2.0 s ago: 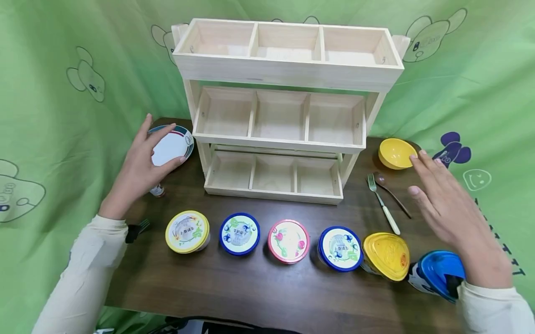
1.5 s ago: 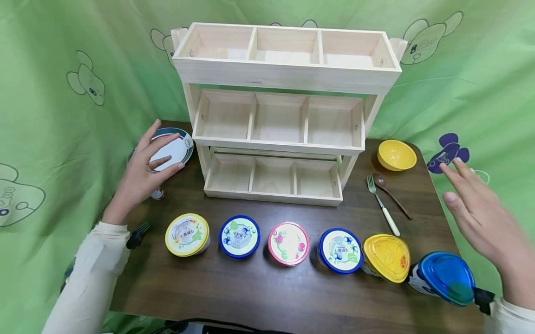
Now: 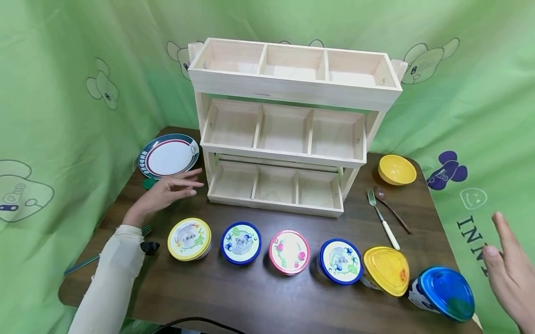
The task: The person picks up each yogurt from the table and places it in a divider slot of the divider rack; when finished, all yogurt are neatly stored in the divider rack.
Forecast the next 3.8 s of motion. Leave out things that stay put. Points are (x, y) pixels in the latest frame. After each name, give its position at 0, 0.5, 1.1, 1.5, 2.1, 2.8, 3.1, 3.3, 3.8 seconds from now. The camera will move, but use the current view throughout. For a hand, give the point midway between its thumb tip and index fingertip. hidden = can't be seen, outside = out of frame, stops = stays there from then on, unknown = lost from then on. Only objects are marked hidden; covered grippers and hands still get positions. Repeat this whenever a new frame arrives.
left hand: (200, 189) (204, 193) (207, 193) (209, 191) (209, 192) (212, 191) stops
right hand: (504, 227) (507, 235) (502, 256) (496, 271) unknown

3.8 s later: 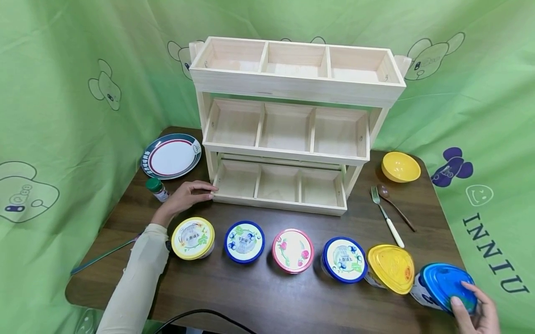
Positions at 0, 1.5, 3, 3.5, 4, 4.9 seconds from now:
yogurt cup with blue triangular lid: (444, 289) (445, 290) (468, 282) (470, 280) (476, 275) (476, 244)
right hand: (468, 290) (464, 294) (494, 286) (497, 283) (504, 278) (504, 248)

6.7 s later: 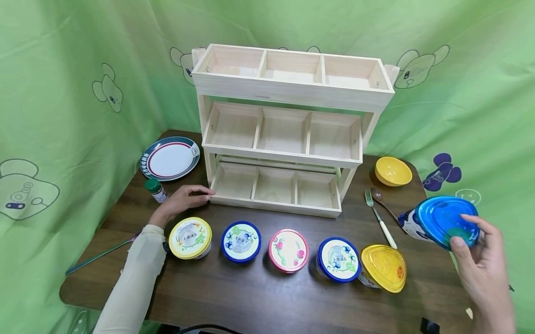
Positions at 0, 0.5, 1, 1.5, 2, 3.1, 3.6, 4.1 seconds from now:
yogurt cup with blue triangular lid: (443, 223) (438, 217) (428, 212) (422, 205) (419, 203) (392, 180) (365, 169) (339, 158)
right hand: (468, 223) (460, 218) (450, 213) (443, 207) (440, 205) (409, 182) (379, 172) (353, 160)

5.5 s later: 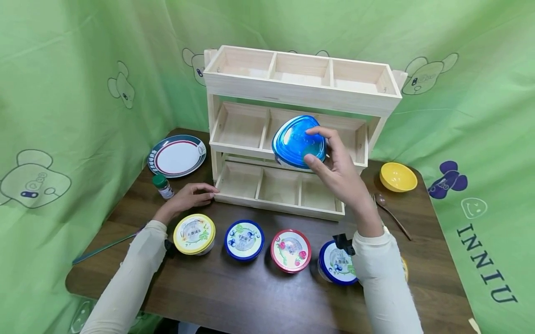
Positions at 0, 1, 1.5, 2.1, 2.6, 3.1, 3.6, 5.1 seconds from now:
yogurt cup with blue triangular lid: (299, 142) (274, 131) (263, 126) (252, 124) (244, 124) stops
right hand: (311, 143) (283, 133) (273, 128) (260, 125) (253, 126) (250, 122) stops

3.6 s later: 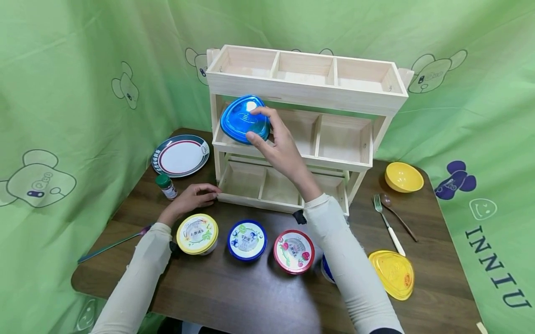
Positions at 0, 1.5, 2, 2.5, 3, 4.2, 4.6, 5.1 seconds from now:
right hand: (253, 122) (249, 121) (248, 119) (253, 116) (266, 124) (326, 130) (348, 135) (369, 144)

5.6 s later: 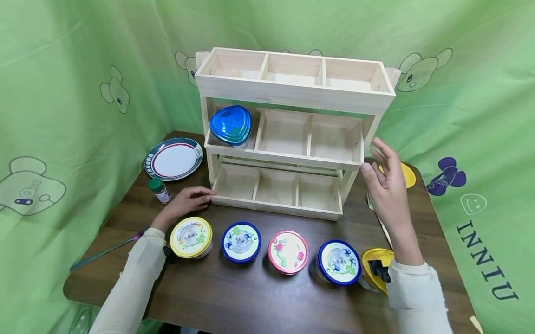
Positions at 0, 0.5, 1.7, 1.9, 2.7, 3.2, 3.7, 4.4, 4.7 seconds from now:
right hand: (374, 150) (390, 153) (422, 185) (426, 194) (442, 233) (446, 245) (436, 253) (418, 262) (410, 264)

